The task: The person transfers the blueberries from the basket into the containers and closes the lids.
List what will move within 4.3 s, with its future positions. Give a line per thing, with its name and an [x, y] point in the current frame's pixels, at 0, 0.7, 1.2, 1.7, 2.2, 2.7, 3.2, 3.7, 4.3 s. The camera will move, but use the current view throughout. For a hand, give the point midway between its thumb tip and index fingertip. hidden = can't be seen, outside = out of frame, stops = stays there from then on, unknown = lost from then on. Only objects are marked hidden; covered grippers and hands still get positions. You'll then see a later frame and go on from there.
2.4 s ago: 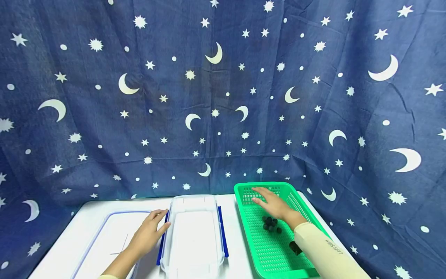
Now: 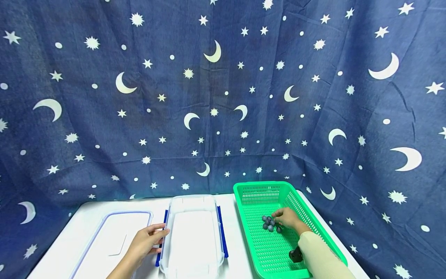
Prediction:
blueberry: [275, 219] [274, 219] [274, 218] [272, 215] [265, 211] [255, 209] [248, 205] [245, 200] [241, 200]
right hand: [276, 220] [276, 220] [276, 219] [275, 216] [266, 213] [256, 209] [250, 206] [246, 202] [242, 202]

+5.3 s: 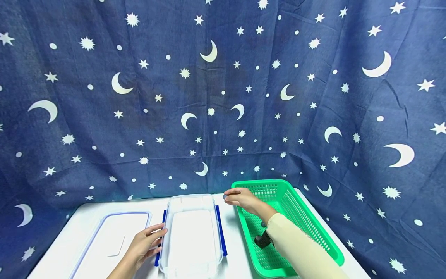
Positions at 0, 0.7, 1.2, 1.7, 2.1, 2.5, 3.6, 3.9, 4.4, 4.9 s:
blueberry: [225, 197] [218, 192] [204, 191] [191, 195] [181, 202] [179, 211] [180, 227] stops
right hand: [226, 198] [218, 193] [204, 192] [191, 195] [181, 203] [178, 213] [180, 230] [183, 220] [222, 182] [265, 197]

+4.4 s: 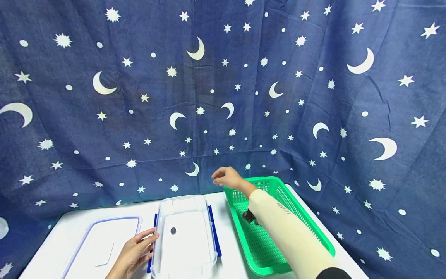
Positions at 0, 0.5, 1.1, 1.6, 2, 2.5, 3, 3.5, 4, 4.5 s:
blueberry: [270, 224] [270, 224] [270, 224] [270, 224] [269, 224] [270, 224] [269, 219] [264, 211] [256, 204] [249, 203]
right hand: [214, 182] [257, 195] [271, 217] [271, 225] [271, 227] [271, 227] [271, 221] [265, 211] [258, 204] [251, 204]

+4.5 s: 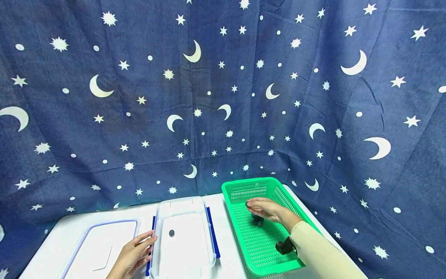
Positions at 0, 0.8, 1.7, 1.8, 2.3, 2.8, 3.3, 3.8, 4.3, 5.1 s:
blueberry: [247, 204] [236, 200] [222, 197] [220, 197] [211, 196] [204, 195] [194, 196] [183, 200] [178, 207] [177, 218]
right hand: [249, 205] [238, 201] [223, 198] [222, 198] [212, 196] [204, 195] [194, 196] [183, 201] [178, 208] [177, 219]

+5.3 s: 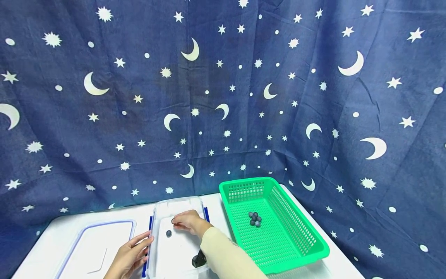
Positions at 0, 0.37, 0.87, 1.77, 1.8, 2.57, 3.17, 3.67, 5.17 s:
right hand: [172, 224] [172, 227] [172, 215] [247, 180] [249, 181] [262, 211] [261, 219] [260, 220] [256, 214]

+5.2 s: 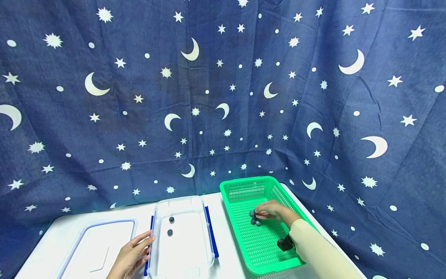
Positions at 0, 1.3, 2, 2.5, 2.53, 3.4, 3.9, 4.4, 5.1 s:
blueberry: [256, 212] [242, 204] [234, 200] [229, 197] [229, 197] [216, 195] [208, 197] [199, 199] [188, 205]
right hand: [257, 213] [243, 205] [235, 199] [231, 197] [230, 196] [218, 194] [209, 196] [200, 199] [188, 204]

